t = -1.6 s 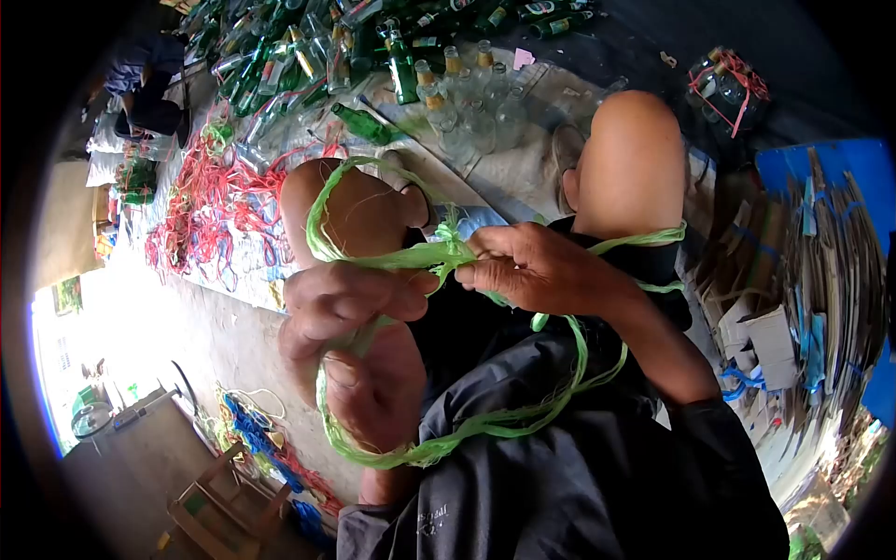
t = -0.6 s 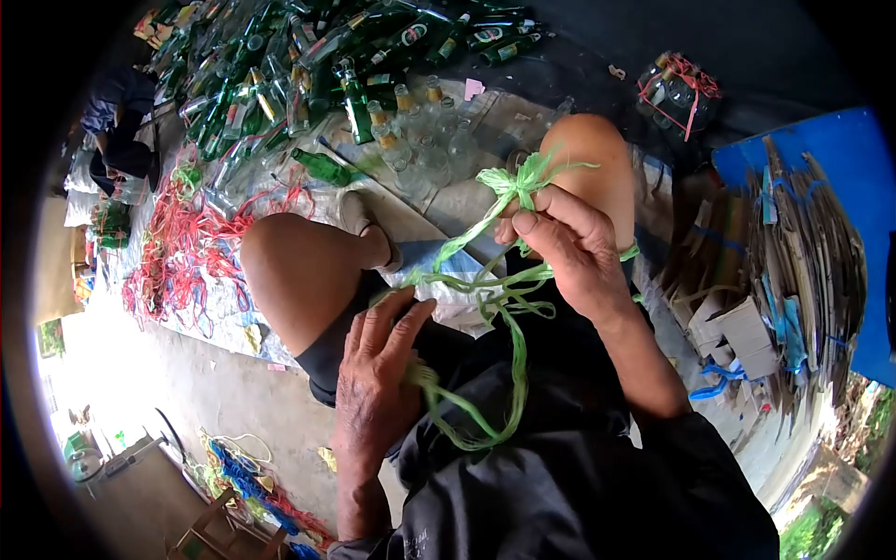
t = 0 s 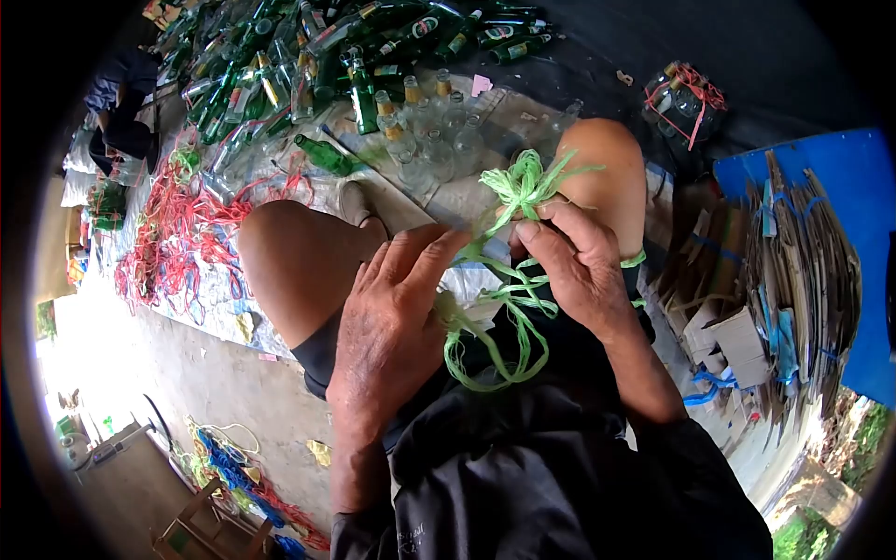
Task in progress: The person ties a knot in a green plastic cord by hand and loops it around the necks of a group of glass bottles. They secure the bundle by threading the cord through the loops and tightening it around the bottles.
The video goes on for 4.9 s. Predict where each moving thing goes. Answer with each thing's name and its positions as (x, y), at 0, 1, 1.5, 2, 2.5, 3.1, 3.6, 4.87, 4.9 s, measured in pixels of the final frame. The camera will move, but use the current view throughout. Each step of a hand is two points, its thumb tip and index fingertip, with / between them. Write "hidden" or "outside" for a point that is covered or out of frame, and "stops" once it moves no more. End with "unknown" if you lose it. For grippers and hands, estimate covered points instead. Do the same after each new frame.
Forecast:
green plastic cord: (510, 231) (503, 227) (493, 238) (483, 244) (480, 247) (492, 259) (489, 264) stops
left hand: (427, 300)/(458, 235) (419, 285)/(430, 245) (487, 259)/(477, 241) (478, 255)/(480, 249) (471, 257)/(475, 252) (477, 260)/(479, 259) (465, 264)/(472, 260) stops
right hand: (523, 230)/(516, 221) (507, 250)/(503, 235) (499, 272)/(486, 249) (529, 262)/(527, 219) (500, 263)/(500, 233) (507, 258)/(506, 279) (522, 254)/(511, 254) (522, 240)/(505, 222) (523, 238)/(505, 218)

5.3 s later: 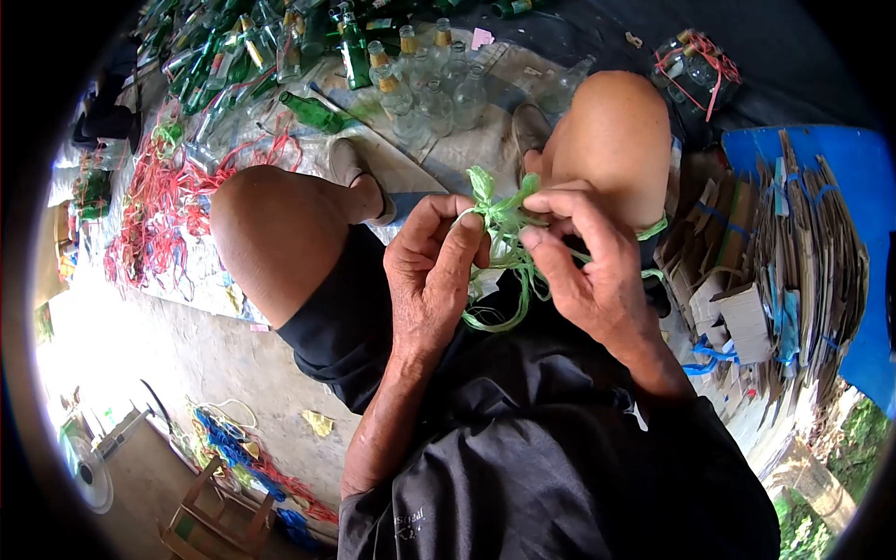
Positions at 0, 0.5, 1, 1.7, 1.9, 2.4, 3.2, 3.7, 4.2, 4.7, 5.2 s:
green plastic cord: (501, 224) (503, 224) (511, 231) (541, 226) (538, 230) (513, 255) (517, 258) (527, 290) (528, 303) (519, 269) (525, 261)
left hand: (474, 214)/(479, 212) (481, 218)/(486, 221) (484, 225)/(487, 227) (536, 228)/(523, 241) (526, 226)/(521, 244) (491, 202)/(510, 228) (470, 208)/(494, 220) (481, 223)/(503, 239) (470, 234)/(488, 255) (459, 257)/(478, 279) (458, 245)/(490, 251)
right hand: (530, 232)/(536, 205) (519, 224)/(518, 245) (531, 239)/(527, 262) (532, 263)/(538, 261) (528, 263)/(540, 267) (529, 265)/(541, 269) (539, 269)/(562, 273) (586, 272)/(583, 305) (595, 283)/(583, 313) (567, 292)/(577, 327) (579, 250)/(577, 291)

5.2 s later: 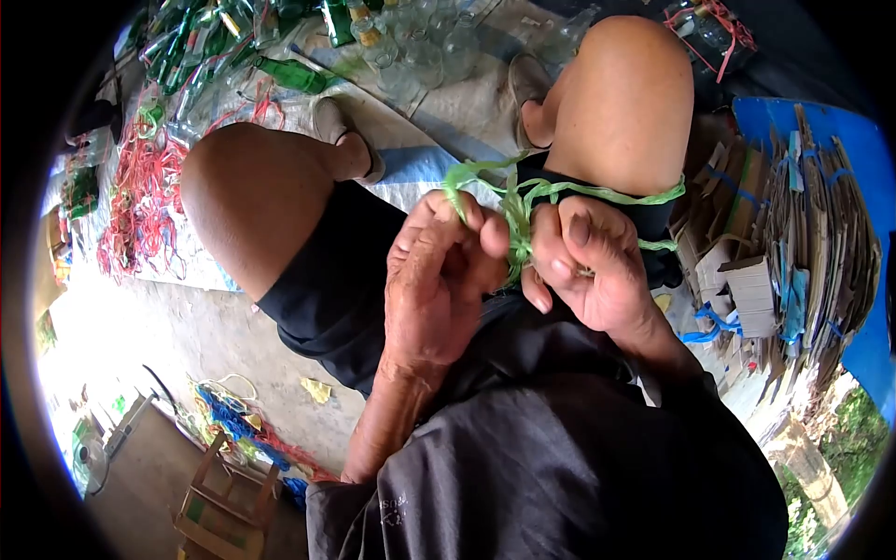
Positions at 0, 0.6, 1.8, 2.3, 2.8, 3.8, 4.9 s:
green plastic cord: (518, 227) (518, 204) (520, 207) (512, 225) (509, 223) (507, 206) (501, 203)
left hand: (436, 209)/(476, 215) (505, 233)/(507, 224) (498, 225)/(500, 224) (483, 228)/(478, 230) (482, 230)/(478, 233) (480, 205)/(487, 227) (483, 208)/(490, 205)
right hand: (585, 216)/(581, 263) (568, 187)/(551, 155) (546, 188)/(534, 211) (540, 216)/(543, 262) (544, 207)/(546, 252) (526, 178)/(546, 216) (505, 160)/(510, 193)

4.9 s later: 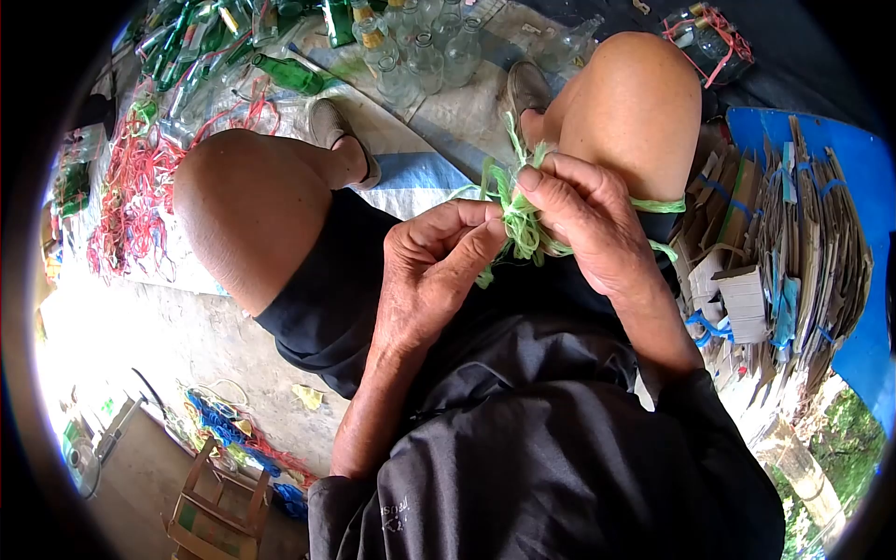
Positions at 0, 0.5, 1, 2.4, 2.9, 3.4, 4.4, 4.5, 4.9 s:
green plastic cord: (518, 220) (517, 217) (509, 207) (525, 217) (528, 220) (528, 227) (513, 265) (519, 265) (515, 252)
left hand: (501, 225)/(506, 220) (500, 224)/(505, 217) (512, 230)/(516, 220) (478, 213)/(506, 211) (498, 242)/(506, 258) (496, 259)/(501, 276) (514, 371)/(467, 400) (514, 389)/(471, 413) (513, 389)/(483, 409)
right hand: (525, 177)/(526, 209) (525, 186)/(537, 209) (523, 203)/(529, 202) (576, 176)/(549, 180) (571, 158)/(554, 173) (572, 165)/(557, 189) (582, 340)/(586, 361) (592, 347)/(597, 369) (588, 324)/(596, 353)

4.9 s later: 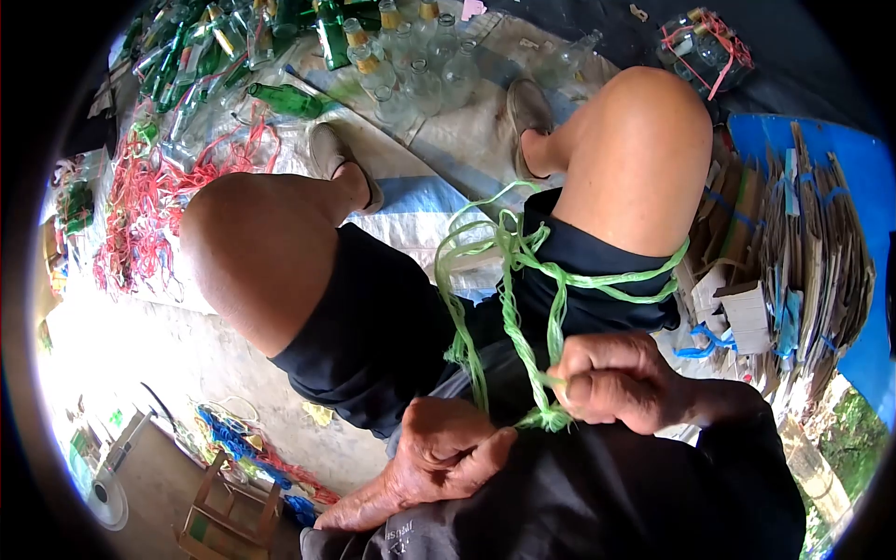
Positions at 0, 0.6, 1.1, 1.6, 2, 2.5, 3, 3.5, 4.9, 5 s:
green plastic cord: (511, 311) (511, 282) (498, 275) (518, 304) (515, 298) (518, 293) (507, 267) (539, 294) (641, 282) (645, 258)
left hand: (510, 434)/(484, 451) (473, 327)/(456, 295) (486, 300)/(492, 306) (496, 314)/(497, 345) (496, 330)/(495, 363) (495, 323)/(492, 358) (527, 331)/(522, 320) (507, 325)/(517, 313) (228, 188)/(274, 118) (226, 161)/(260, 113)
right hand: (576, 385)/(585, 408) (581, 232)/(559, 243) (581, 240)/(558, 252) (569, 223)/(547, 249) (544, 234)/(537, 262) (542, 224)/(541, 251) (513, 280)/(524, 247) (637, 249)/(611, 262) (759, 195)/(743, 191) (735, 212)/(729, 194)

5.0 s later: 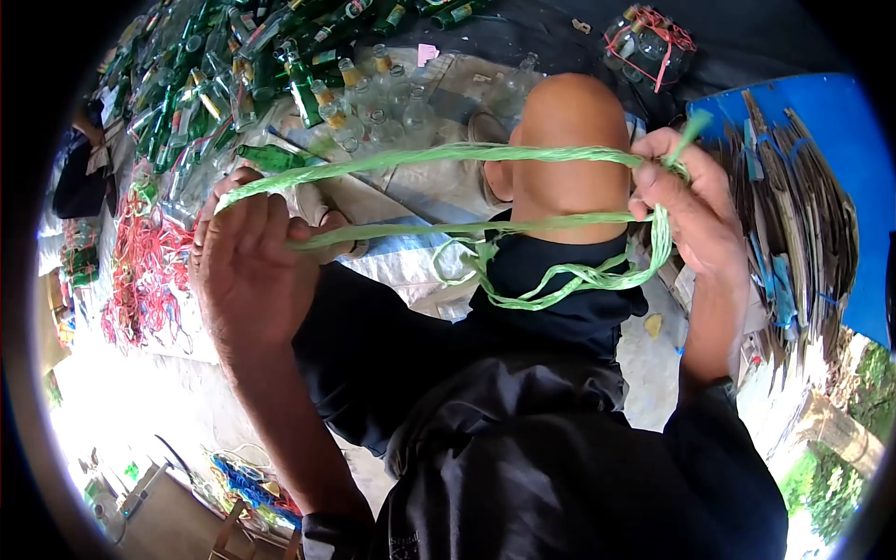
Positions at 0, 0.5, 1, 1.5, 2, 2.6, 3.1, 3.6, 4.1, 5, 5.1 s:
green plastic cord: (539, 224) (537, 250) (600, 249) (601, 225) (600, 231) (614, 220) (641, 237) (622, 230) (620, 234) (539, 64) (507, 47)
left hand: (223, 200)/(244, 167) (265, 173)/(295, 169) (396, 189)/(356, 171) (512, 273)/(501, 253) (492, 275)/(488, 270) (451, 292)/(443, 294) (446, 287)/(451, 272) (512, 219)/(497, 202) (255, 161)/(310, 153) (230, 34)/(262, 36) (239, 30)/(262, 33)
right hand: (637, 168)/(634, 156) (662, 139)/(645, 138) (683, 111)/(656, 107) (697, 105)/(669, 97) (721, 106)/(695, 93) (778, 107)/(755, 90) (843, 154)/(818, 130) (793, 155)/(746, 141) (786, 136)/(768, 114) (601, 10)/(589, 25) (542, 1)/(539, 16)

